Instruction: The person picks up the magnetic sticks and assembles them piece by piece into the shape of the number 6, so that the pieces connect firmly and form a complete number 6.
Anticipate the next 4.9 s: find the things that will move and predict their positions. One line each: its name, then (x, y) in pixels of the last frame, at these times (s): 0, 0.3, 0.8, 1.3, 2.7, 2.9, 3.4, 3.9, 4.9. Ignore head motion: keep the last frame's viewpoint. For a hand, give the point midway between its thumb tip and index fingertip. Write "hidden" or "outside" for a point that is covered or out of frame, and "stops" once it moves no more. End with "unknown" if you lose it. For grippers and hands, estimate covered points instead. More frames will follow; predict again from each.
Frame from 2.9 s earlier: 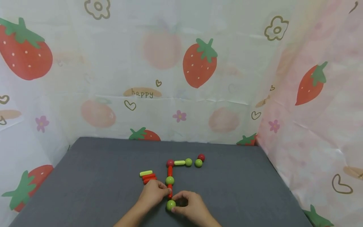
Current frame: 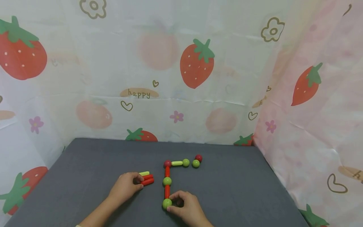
red magnetic stick: (147, 182) (147, 182) (147, 191) (154, 214) (169, 221) stops
left hand: (144, 180) (144, 179) (143, 187) (149, 206) (163, 214) (163, 213) (163, 198) (166, 197) (166, 198)
right hand: (167, 198) (167, 198) (167, 198) (167, 197) (166, 197) (166, 197) (166, 197) (166, 197) (172, 210)

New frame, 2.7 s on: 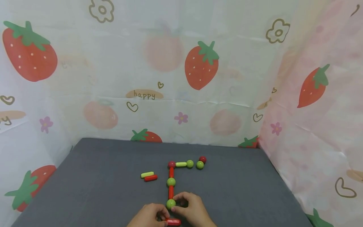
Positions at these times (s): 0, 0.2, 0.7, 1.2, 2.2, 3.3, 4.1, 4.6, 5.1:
red magnetic stick: (173, 222) (173, 222) (173, 221) (173, 221) (173, 221) (174, 219) (184, 181) (181, 182) (181, 182)
left hand: (167, 214) (166, 214) (167, 199) (170, 198) stops
right hand: (170, 198) (170, 198) (170, 197) (170, 198) (175, 210) (174, 209) (182, 176) (180, 177) (180, 178)

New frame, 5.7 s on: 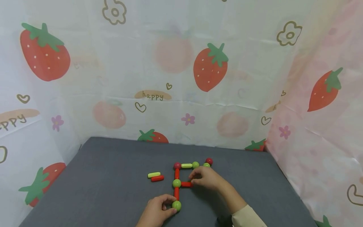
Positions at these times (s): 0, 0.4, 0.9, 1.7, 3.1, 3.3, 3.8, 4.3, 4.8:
yellow-green magnetic stick: (154, 175) (154, 175) (154, 175) (154, 175) (166, 170) (171, 172) (185, 181) (192, 194) (192, 201)
right hand: (188, 176) (182, 167) (164, 161) (155, 168) (168, 166) (172, 168) (184, 177) (190, 189) (190, 195)

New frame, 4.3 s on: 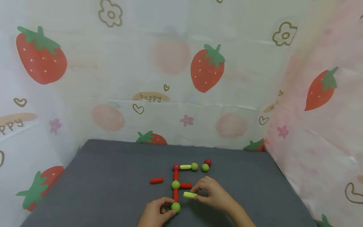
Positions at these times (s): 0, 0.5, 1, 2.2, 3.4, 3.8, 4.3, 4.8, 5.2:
yellow-green magnetic stick: (191, 195) (191, 203) (189, 208) stops
left hand: (175, 201) (175, 201) (174, 201) (175, 193) (184, 182) stops
right hand: (189, 190) (189, 197) (187, 201) (186, 202) (187, 202) (187, 202) (187, 202) (197, 179) (202, 163)

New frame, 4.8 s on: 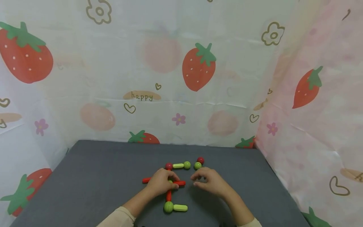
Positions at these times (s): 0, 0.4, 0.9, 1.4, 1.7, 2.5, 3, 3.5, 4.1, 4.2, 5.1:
green magnetic ball: (197, 166) (198, 166) (198, 166) (198, 169) (198, 168) (193, 178) (189, 182) stops
left hand: (178, 180) (178, 180) (178, 180) (178, 180) (178, 179) (178, 180) (178, 179) (177, 179) (171, 174) (167, 174) (150, 173)
right hand: (189, 177) (195, 161) (194, 163) (193, 164) (193, 164) (189, 172) (185, 176) stops

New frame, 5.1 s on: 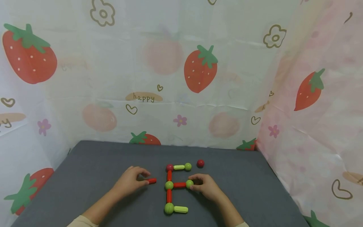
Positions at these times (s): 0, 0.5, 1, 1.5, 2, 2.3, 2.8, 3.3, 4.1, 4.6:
red magnetic stick: (150, 181) (150, 181) (150, 181) (149, 180) (152, 177) (158, 179) (173, 187) (182, 193) (183, 195) (183, 196)
left hand: (151, 174) (148, 177) (148, 178) (147, 177) (150, 174) (156, 176) (170, 182) (177, 188) stops

